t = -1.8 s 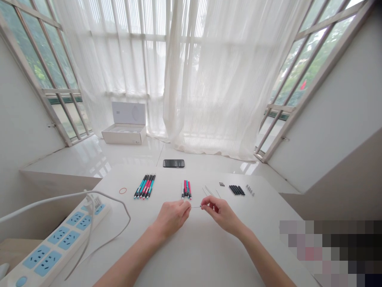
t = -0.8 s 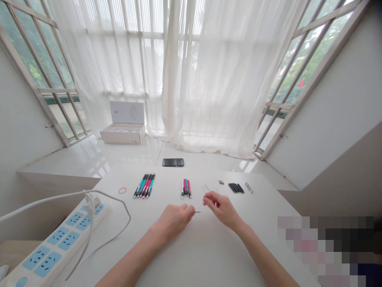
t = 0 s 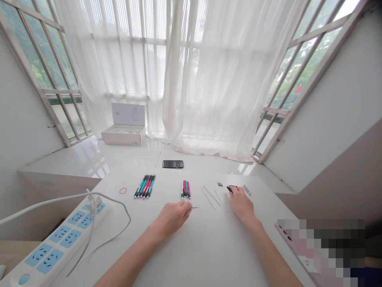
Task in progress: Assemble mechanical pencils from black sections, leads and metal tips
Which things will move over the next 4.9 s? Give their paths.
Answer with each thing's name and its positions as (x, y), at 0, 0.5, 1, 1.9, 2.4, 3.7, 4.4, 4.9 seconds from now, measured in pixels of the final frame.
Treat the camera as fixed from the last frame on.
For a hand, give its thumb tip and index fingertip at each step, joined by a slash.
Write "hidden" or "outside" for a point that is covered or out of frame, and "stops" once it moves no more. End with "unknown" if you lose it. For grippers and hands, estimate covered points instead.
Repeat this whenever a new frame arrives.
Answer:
white pencil barrel: (187, 208) (186, 205) (186, 206) (187, 210) (187, 212) (186, 211) (185, 198) (186, 196)
black grip section: (230, 189) (206, 200) (203, 203) (197, 208) (194, 210) (193, 210) (200, 202) (200, 200)
left hand: (189, 210)/(188, 213) (187, 207)/(187, 209) (187, 207)/(186, 210) (189, 212)/(191, 210) (189, 214)/(190, 214) (189, 213)/(187, 213) (188, 200)/(184, 198) (184, 193)/(182, 199)
right hand: (231, 192)/(228, 189) (204, 203)/(203, 202) (202, 206)/(200, 205) (197, 211)/(197, 210) (196, 211)/(196, 213) (197, 213)/(196, 215) (202, 206)/(201, 206) (202, 204)/(202, 207)

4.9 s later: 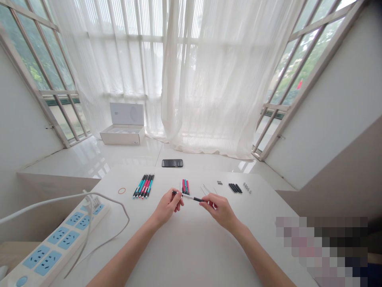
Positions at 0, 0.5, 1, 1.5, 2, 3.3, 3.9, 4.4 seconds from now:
white pencil barrel: (184, 195) (184, 195) (185, 207) (183, 205) (182, 207) (184, 207) (185, 207) (187, 207)
black grip section: (198, 199) (199, 198) (195, 205) (192, 203) (190, 204) (191, 206) (192, 206) (196, 206)
metal cone tip: hidden hidden (250, 191) (250, 192) (238, 183) (194, 206) (196, 206) (201, 204)
left hand: (182, 192)/(181, 198) (182, 194)/(179, 199) (187, 208)/(189, 211) (187, 207)/(188, 208) (185, 209)/(186, 209) stops
right hand: (201, 203)/(201, 206) (202, 202)/(202, 203) (204, 203)/(205, 202) (249, 191)/(253, 190) (237, 182)/(237, 183) (196, 207)/(195, 212) (197, 207)/(201, 217) (201, 203)/(204, 212)

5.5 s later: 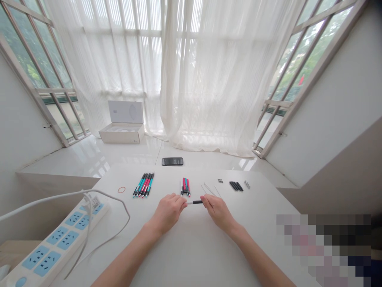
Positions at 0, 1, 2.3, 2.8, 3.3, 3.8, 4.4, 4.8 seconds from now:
white pencil barrel: (187, 203) (157, 183) (153, 185) stops
black grip section: (198, 203) (164, 171) (156, 175) stops
metal cone tip: (204, 202) (165, 167) hidden hidden hidden hidden hidden hidden
red pencil barrel: (188, 187) (188, 187) (185, 207) (190, 204) (180, 204) (184, 206) stops
thin lead tube: (209, 195) (209, 195) (209, 195) (209, 195) (208, 194) (205, 201) (202, 201) (196, 203)
left hand: (185, 204)/(186, 206) (156, 188)/(153, 191) (185, 194)/(188, 199) (189, 202)/(187, 195) (184, 194)/(185, 195) (192, 207)/(191, 206) (192, 209)/(195, 211) (192, 208)/(193, 210)
right hand: (202, 198)/(210, 209) (195, 202)/(190, 195) (189, 210)/(193, 213) (208, 193)/(208, 196) (215, 198)/(215, 203) (205, 204)/(206, 201) (197, 204)/(200, 204) (198, 199)/(196, 201)

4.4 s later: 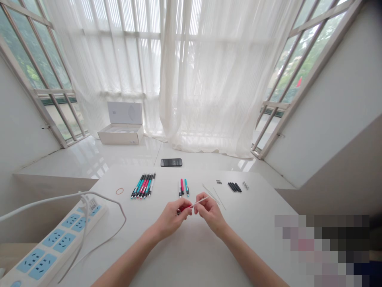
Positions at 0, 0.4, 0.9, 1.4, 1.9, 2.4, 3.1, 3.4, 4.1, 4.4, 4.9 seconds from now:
thin lead tube: (199, 202) (194, 204) (194, 204) (194, 204) (196, 204) (192, 205) (192, 206) (190, 203) (189, 211) stops
small metal spring: hidden hidden hidden hidden (219, 183) (219, 183) (216, 187) (198, 201) (192, 209) stops
left hand: (190, 210)/(193, 213) (190, 209)/(191, 211) (189, 208)/(192, 211) (190, 207)/(193, 211) (191, 207)/(191, 214) (188, 208)/(188, 214) (185, 208)/(186, 211) (183, 205)/(185, 208) (188, 211)/(188, 214) stops
right hand: (195, 205)/(198, 205) (196, 200)/(194, 203) (196, 202)/(195, 205) (195, 202)/(194, 206) (192, 207)/(191, 208) (227, 188)/(223, 183) (218, 189)/(216, 190) (202, 202)/(200, 204) (195, 209)/(194, 211) (196, 207)/(195, 210) (229, 189)/(227, 190)

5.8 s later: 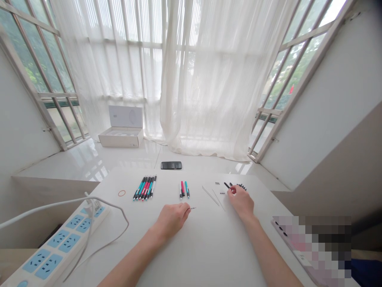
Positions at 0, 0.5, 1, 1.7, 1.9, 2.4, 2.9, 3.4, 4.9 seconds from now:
black grip section: (227, 187) (214, 191) (203, 203) (196, 208) (194, 209) (195, 209) (193, 208) stops
right hand: (231, 190)/(230, 191) (214, 193)/(216, 192) (201, 207)/(196, 206) (194, 212)/(193, 213) (193, 212)/(197, 213) (193, 213)/(193, 210) (194, 213)/(192, 209) (195, 212)/(195, 214) (246, 188)/(246, 191)

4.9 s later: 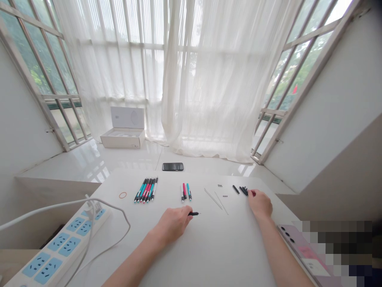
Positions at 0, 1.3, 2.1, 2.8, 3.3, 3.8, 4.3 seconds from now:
red pencil barrel: (186, 214) (187, 212) (189, 214) (187, 214) (188, 210) (170, 191) (161, 189)
black grip section: (193, 214) (193, 210) (196, 215) (195, 214) (199, 211) (177, 180) (164, 182)
metal cone tip: (249, 193) (200, 210) (200, 215) (201, 214) (205, 212) (180, 175) (165, 180)
pink smartphone: (298, 246) hidden hidden hidden hidden hidden (292, 238)
left hand: (189, 217)/(189, 217) (190, 215)/(191, 216) (192, 217)/(194, 218) (189, 215)/(188, 218) (184, 211)/(185, 213) (168, 196)/(172, 189) (159, 196)/(161, 196)
right hand: (249, 191)/(249, 193) (200, 211)/(198, 211) (202, 213)/(202, 221) (201, 212)/(208, 224) (205, 208)/(211, 221) (210, 202)/(209, 208) (282, 239)/(295, 231)

